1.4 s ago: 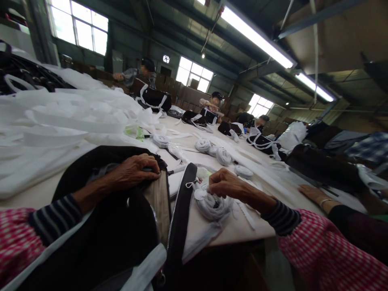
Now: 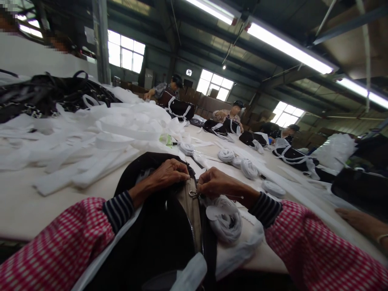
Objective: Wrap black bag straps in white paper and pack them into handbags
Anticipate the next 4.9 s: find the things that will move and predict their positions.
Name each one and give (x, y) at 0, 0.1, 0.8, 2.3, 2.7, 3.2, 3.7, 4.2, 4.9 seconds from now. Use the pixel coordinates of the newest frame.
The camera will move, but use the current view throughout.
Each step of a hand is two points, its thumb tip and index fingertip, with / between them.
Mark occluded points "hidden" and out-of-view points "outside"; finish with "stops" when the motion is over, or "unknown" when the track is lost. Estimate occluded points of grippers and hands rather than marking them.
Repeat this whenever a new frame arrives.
black handbag: (161, 226) (161, 227) (160, 229) (161, 205) (160, 211) (159, 216) (159, 215) (156, 221) (161, 224)
left hand: (188, 178)/(186, 182) (188, 178)/(187, 181) (189, 177)/(187, 181) (186, 182)/(185, 182) (188, 187)/(184, 185) (192, 178)/(190, 180) (191, 179)/(191, 176) (190, 180)/(191, 181) (189, 177)/(188, 181)
right hand: (199, 192)/(203, 193) (199, 193)/(203, 194) (197, 193)/(201, 193) (193, 185)/(197, 185) (193, 188)/(194, 187) (199, 186)/(195, 188) (189, 176)/(190, 183) stops

